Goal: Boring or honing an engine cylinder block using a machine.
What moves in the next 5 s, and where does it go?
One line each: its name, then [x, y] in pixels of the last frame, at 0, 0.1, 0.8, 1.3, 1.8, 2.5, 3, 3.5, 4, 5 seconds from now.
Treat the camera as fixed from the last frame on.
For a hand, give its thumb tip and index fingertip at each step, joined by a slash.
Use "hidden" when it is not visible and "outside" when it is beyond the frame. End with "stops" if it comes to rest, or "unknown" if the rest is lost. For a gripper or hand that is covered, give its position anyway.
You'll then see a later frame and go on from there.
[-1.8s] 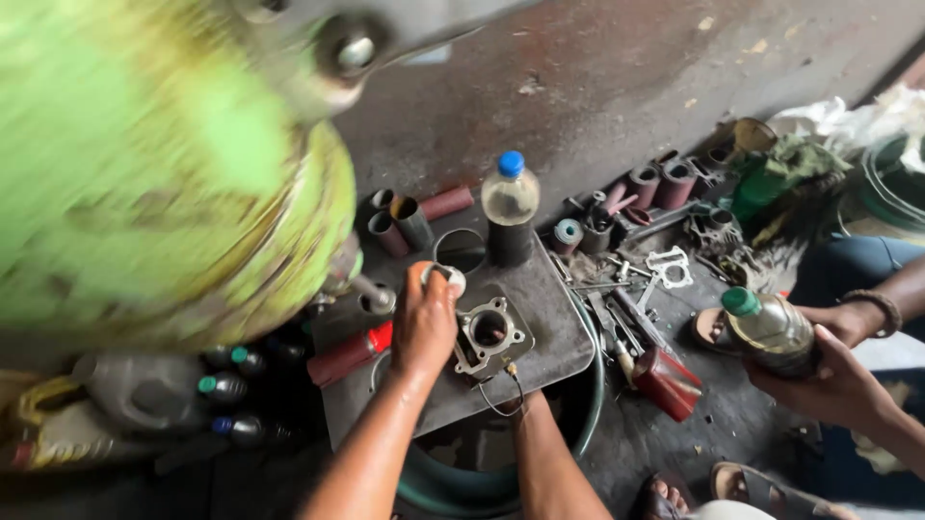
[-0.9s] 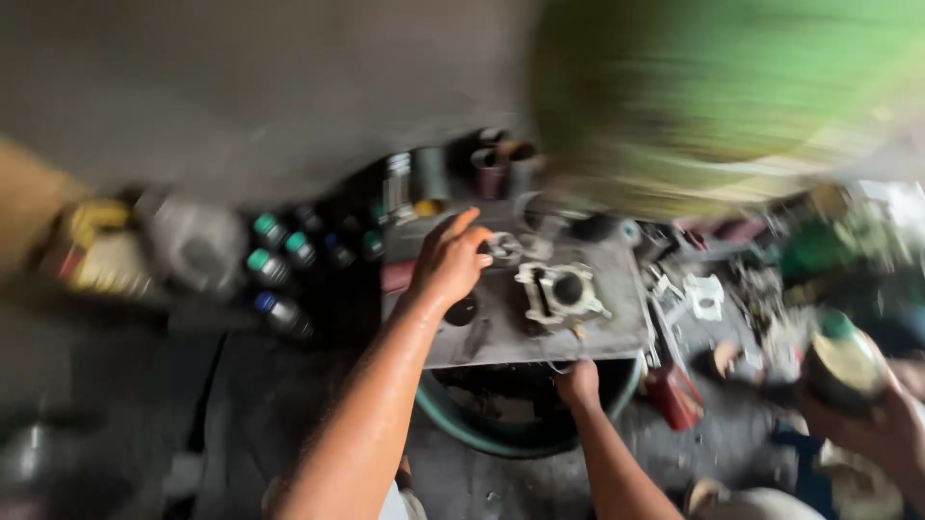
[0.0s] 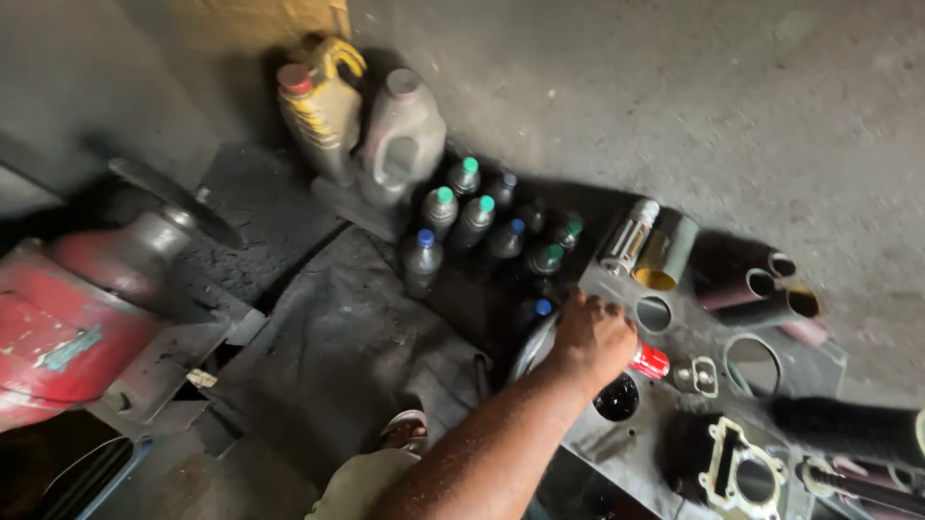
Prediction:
red-topped honing tool with abrasive sleeve: [633, 355] [638, 362] [627, 314] [610, 331] [626, 343] [629, 333] [644, 346] [738, 506] [700, 516] outside
dark brown rod: hidden hidden [597, 470] hidden hidden [765, 493] [791, 444] outside stops
left hand: [620, 337]/[617, 331] [622, 339]/[619, 328] [620, 306]/[621, 302] [604, 318]/[603, 318] [621, 332]/[616, 329] [606, 357]/[624, 325] [628, 368]/[630, 343] outside/[772, 516] outside outside
right hand: [575, 408]/[587, 400] [573, 404]/[584, 398] [611, 496]/[598, 493] [597, 441]/[610, 438] [570, 442]/[590, 431] outside/[768, 518] [824, 474]/[851, 459] outside/[765, 517] outside outside

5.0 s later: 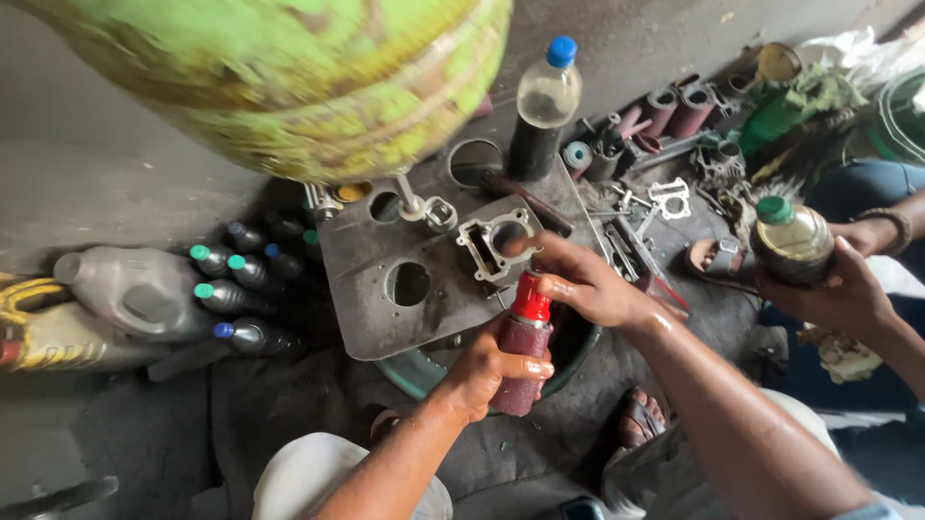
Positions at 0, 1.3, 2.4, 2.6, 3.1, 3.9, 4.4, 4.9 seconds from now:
red-topped honing tool with abrasive sleeve: [525, 344] [531, 353] [539, 358] [541, 358] [534, 361] [503, 242] [476, 216] [500, 205]
left hand: [545, 368]/[545, 329] [559, 367]/[547, 333] [571, 373]/[556, 343] [568, 374]/[554, 342] [558, 375]/[557, 349] [528, 273]/[510, 232] [505, 227]/[480, 195] [518, 229]/[492, 189]
right hand: [540, 285]/[513, 255] [512, 289]/[525, 286] [513, 282]/[524, 288] [513, 285]/[524, 288] [504, 288]/[520, 291] [516, 254]/[503, 207] [561, 207]/[577, 158] [548, 214]/[564, 167]

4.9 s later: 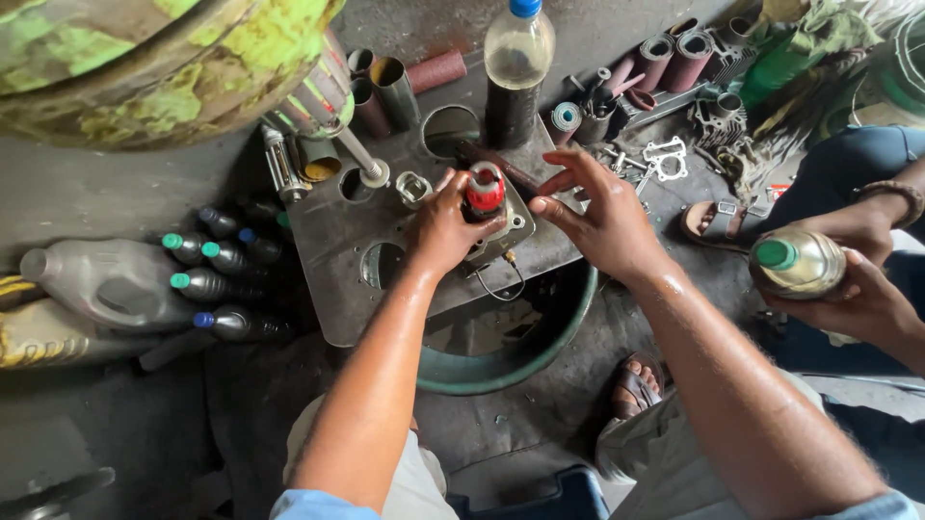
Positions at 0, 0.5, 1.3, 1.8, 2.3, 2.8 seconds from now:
red-topped honing tool with abrasive sleeve: [484, 195] [466, 215] [464, 231] [477, 231] [464, 223] [497, 225]
left hand: [503, 220]/[476, 177] [497, 224]/[478, 188] [498, 239]/[479, 202] [497, 254]/[478, 185] [492, 245]/[478, 202] [510, 255]/[479, 193]
right hand: [531, 208]/[548, 155] [444, 197]/[485, 166] [457, 223]/[441, 176] [478, 233]/[472, 207] [466, 231]/[490, 200] [509, 220]/[509, 198]

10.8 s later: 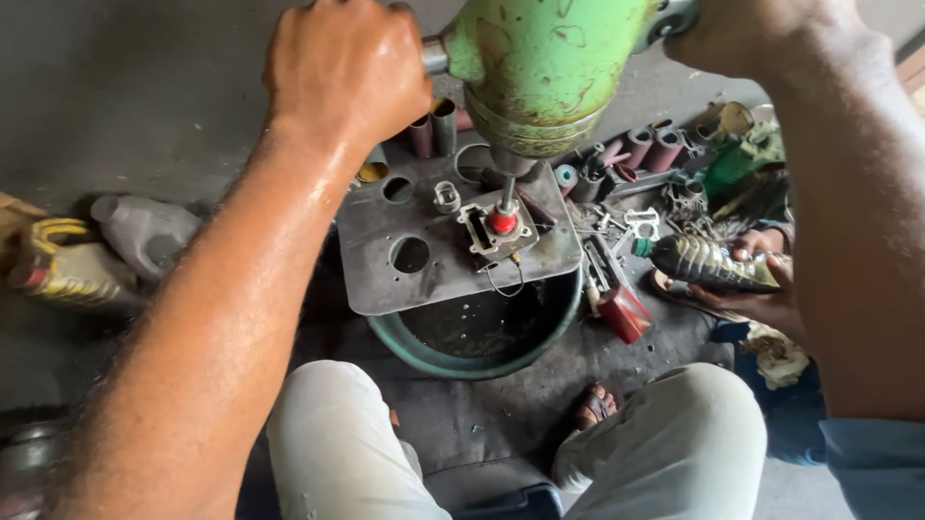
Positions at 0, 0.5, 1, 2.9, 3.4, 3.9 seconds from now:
green honing machine with handles: [542, 61] [544, 59] [541, 73] hidden hidden [551, 94]
left hand: [399, 71]/[390, 52] [378, 52]/[376, 37] [371, 45]/[375, 10] unknown
right hand: [678, 49]/[697, 7] [687, 41]/[700, 14] [708, 54]/[736, 27] unknown

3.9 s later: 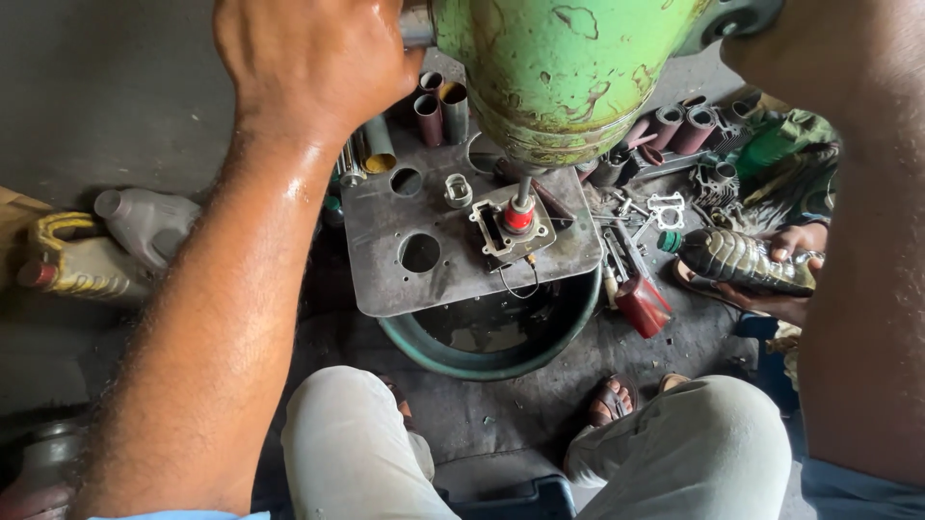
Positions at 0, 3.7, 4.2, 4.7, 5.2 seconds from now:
red-topped honing tool with abrasive sleeve: [517, 220] hidden hidden [522, 220] [540, 204]
green honing machine with handles: [564, 72] hidden hidden [585, 3] outside

